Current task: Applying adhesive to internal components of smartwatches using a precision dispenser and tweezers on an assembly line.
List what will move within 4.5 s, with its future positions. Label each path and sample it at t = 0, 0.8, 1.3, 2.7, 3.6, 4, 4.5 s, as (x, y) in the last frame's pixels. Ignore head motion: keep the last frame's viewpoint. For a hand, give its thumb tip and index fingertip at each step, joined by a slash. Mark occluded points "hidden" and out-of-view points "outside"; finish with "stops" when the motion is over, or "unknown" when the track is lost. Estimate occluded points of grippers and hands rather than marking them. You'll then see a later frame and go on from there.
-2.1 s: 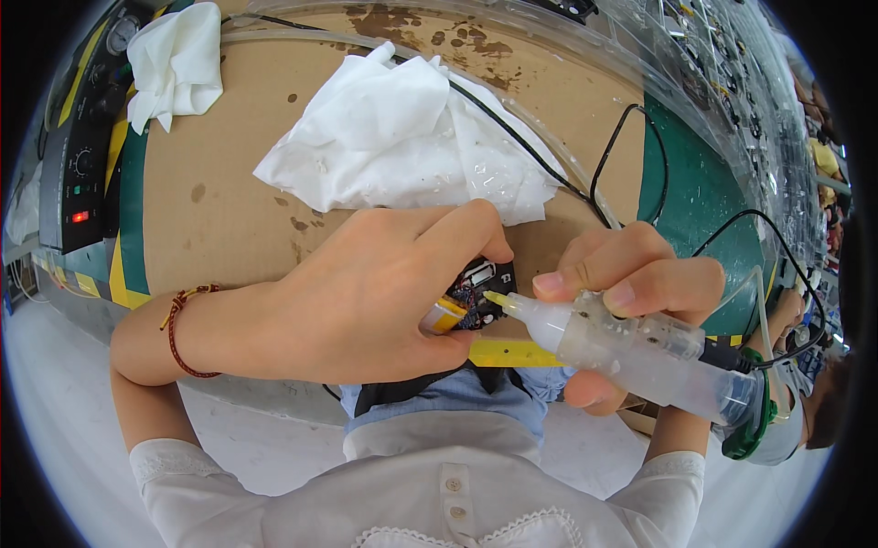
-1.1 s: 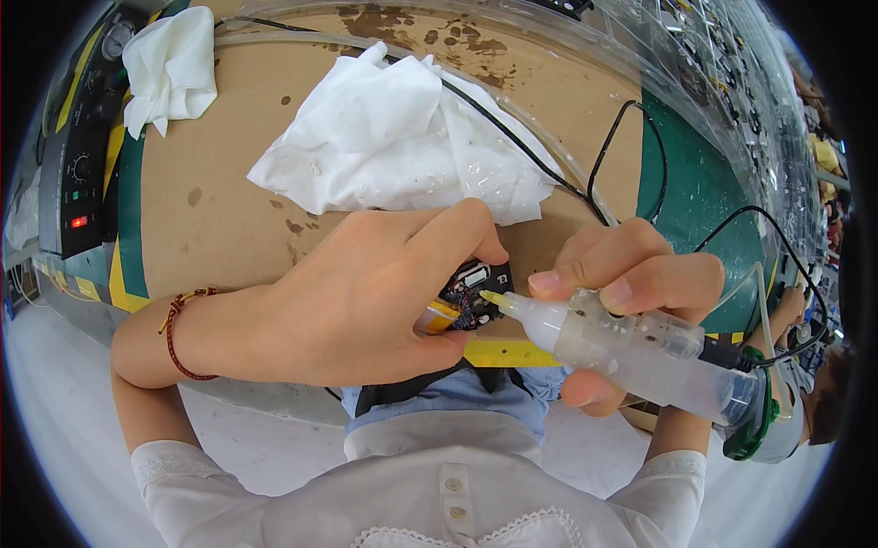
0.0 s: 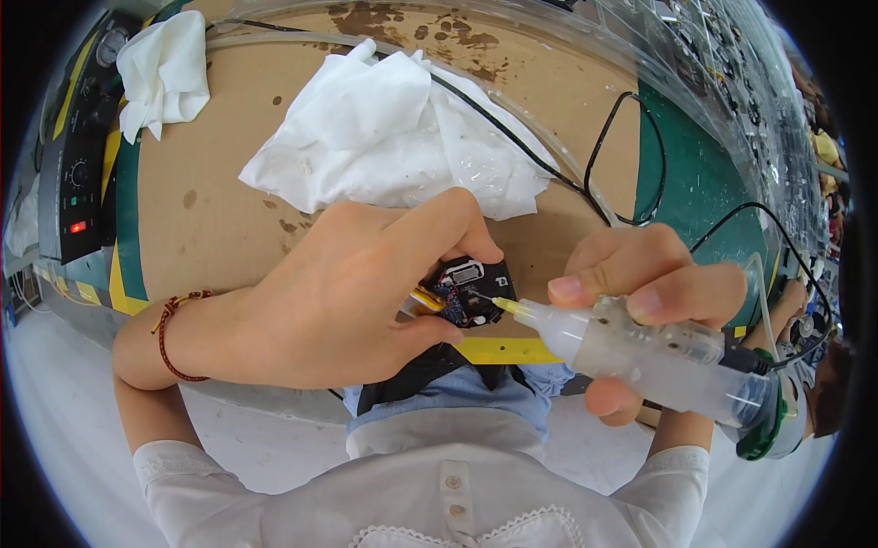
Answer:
clear adhesive dispenser syringe with green cap: (656, 362) (630, 373) (633, 370) (635, 370) (672, 337) (666, 328) (665, 333)
right hand: (577, 432)/(648, 300) (528, 415)/(597, 317) (529, 417)/(602, 318) (530, 421)/(605, 314) (585, 411)/(669, 275) (577, 391)/(657, 257) (570, 393)/(660, 263)

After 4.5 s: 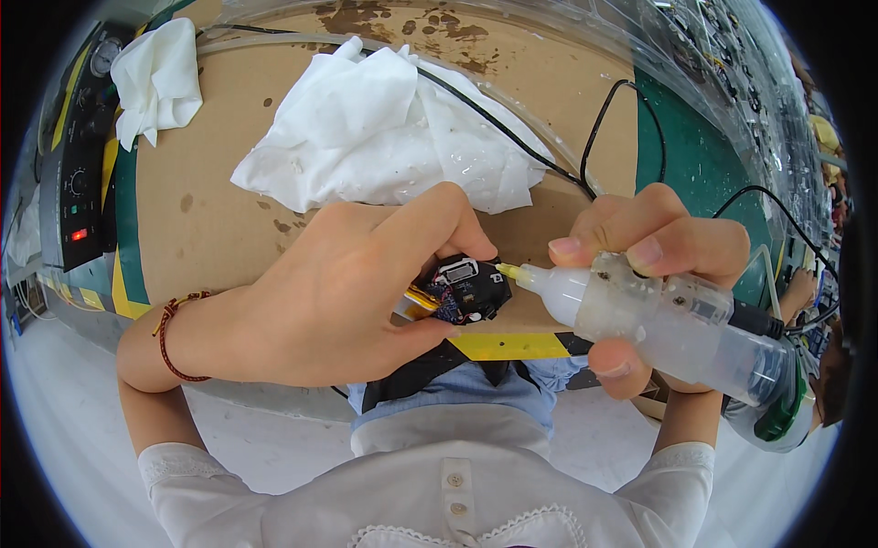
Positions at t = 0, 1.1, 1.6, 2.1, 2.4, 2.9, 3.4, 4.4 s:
clear adhesive dispenser syringe with green cap: (663, 327) (598, 279) (575, 286) (570, 282) (624, 248) (703, 246) (677, 257) (668, 325)
open black smartwatch case with battery: (464, 289) outside outside outside outside outside outside hidden
open black smartwatch case with battery: hidden outside outside hidden (378, 60) (479, 308) (482, 312) (476, 282)
left hand: (452, 320)/(473, 250) (267, 51)/outside outside outside (306, 145)/(298, 47) (452, 353)/(489, 281) (465, 356)/(457, 301) (462, 325)/(409, 290)
right hand: (565, 390)/(656, 253) (502, 251)/(595, 205) (489, 238)/(560, 208) (487, 229)/(548, 201) (521, 202)/(593, 146) (599, 230)/(670, 135) (571, 265)/(646, 156) (555, 394)/(639, 255)

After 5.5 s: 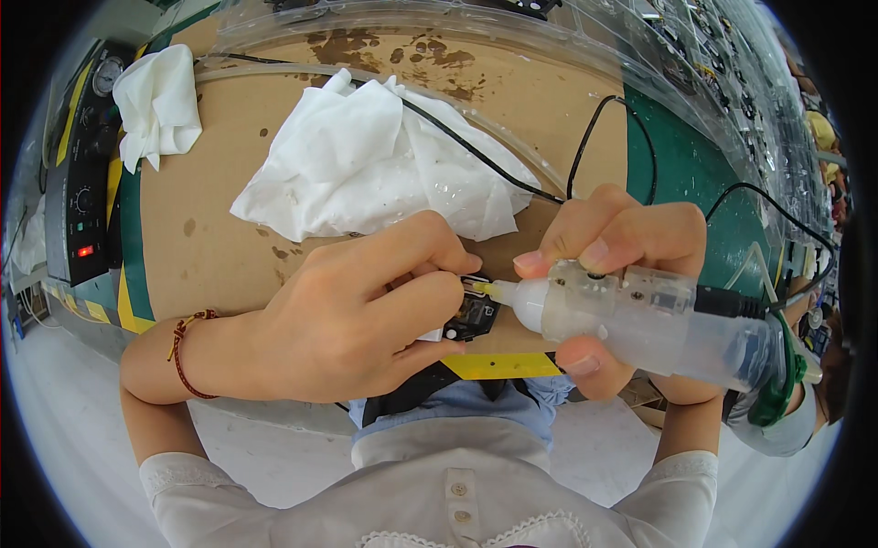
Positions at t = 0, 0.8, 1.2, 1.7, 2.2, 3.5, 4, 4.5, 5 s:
clear adhesive dispenser syringe with green cap: (652, 326) (645, 329) (648, 330) (645, 329) (647, 325) (644, 322) (643, 325) (647, 314) (651, 303)
right hand: (532, 384)/(606, 253) (523, 386)/(594, 264) (530, 391)/(598, 263) (525, 385)/(582, 273) (525, 391)/(595, 259) (523, 384)/(600, 253) (521, 376)/(593, 258) (525, 369)/(592, 242) (527, 347)/(590, 224)

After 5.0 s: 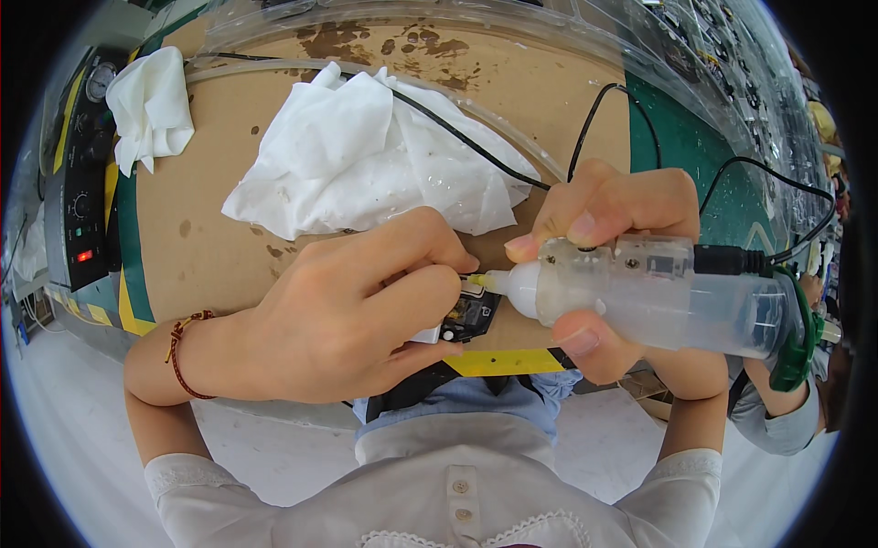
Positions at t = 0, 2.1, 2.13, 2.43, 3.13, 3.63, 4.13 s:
clear adhesive dispenser syringe with green cap: (656, 300) (637, 351) (634, 346) (653, 330) (669, 319) (726, 253) (639, 227)
open black smartwatch case with battery: (468, 310) (465, 313) (464, 311) (467, 306) (468, 313) (466, 316) outside
left hand: (435, 338)/(420, 311) (437, 342)/(419, 313) (437, 340)/(419, 312) (435, 337)/(419, 308) (459, 346)/(400, 321) (450, 354)/(395, 321) (293, 32)/outside
right hand: (527, 345)/(591, 217) (510, 395)/(594, 276) (509, 394)/(592, 273) (524, 383)/(604, 260) (572, 379)/(633, 242) (686, 270)/(688, 160) (551, 216)/(604, 163)

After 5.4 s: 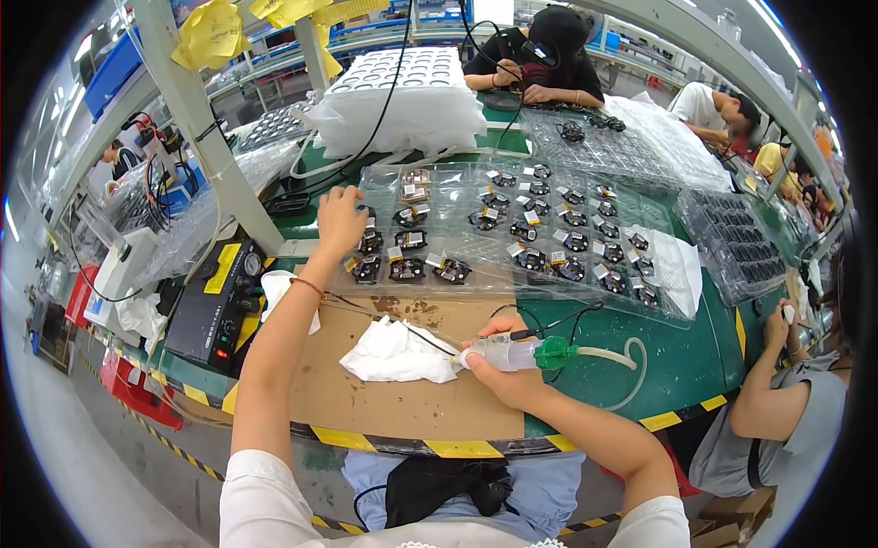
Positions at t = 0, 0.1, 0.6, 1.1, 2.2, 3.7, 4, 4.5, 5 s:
open black smartwatch case with battery: (410, 216) (410, 216) (410, 216) (385, 200) (428, 361) (424, 364) (422, 367) (417, 369) (415, 371)
left hand: (366, 215)/(356, 204) (383, 211)/(372, 204) (406, 223)/(396, 213) (383, 209)/(381, 195) (418, 370)/(437, 345) (421, 372)/(430, 354) (420, 375)/(430, 357) (409, 378)/(420, 359) (407, 377)/(419, 363)

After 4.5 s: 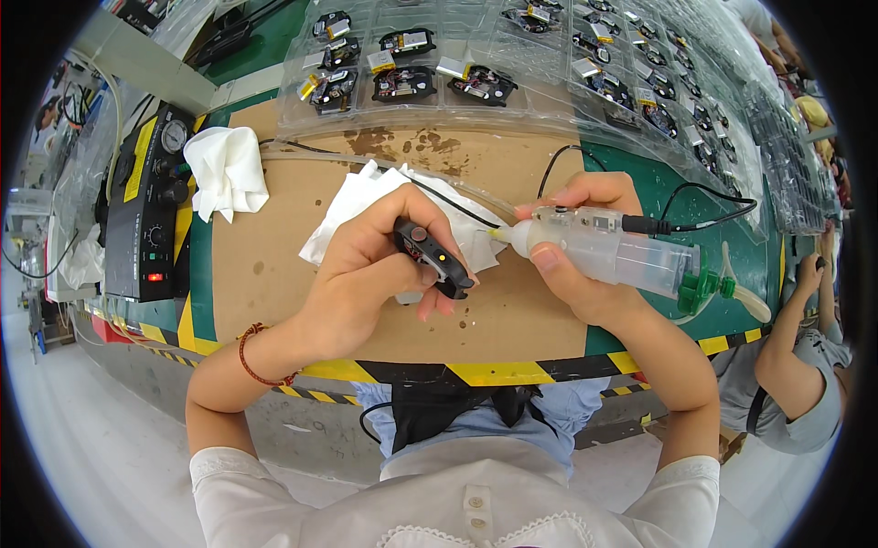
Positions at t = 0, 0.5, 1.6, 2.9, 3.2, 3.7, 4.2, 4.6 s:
clear adhesive dispenser syringe with green cap: (608, 255) (606, 256) hidden (607, 257) (605, 259) (606, 220) (549, 149) (549, 149)
open black smartwatch case with battery: (432, 258) (430, 262) (438, 274) (430, 265) (435, 270) (441, 261) (489, 291) (526, 334)
left hand: (420, 277)/(439, 243) (416, 274)/(439, 251) (419, 290)/(450, 267) (418, 280)/(448, 254) (421, 281)/(472, 208) (440, 275)/(479, 211) (489, 350)/(512, 279) (492, 404)/(547, 337)

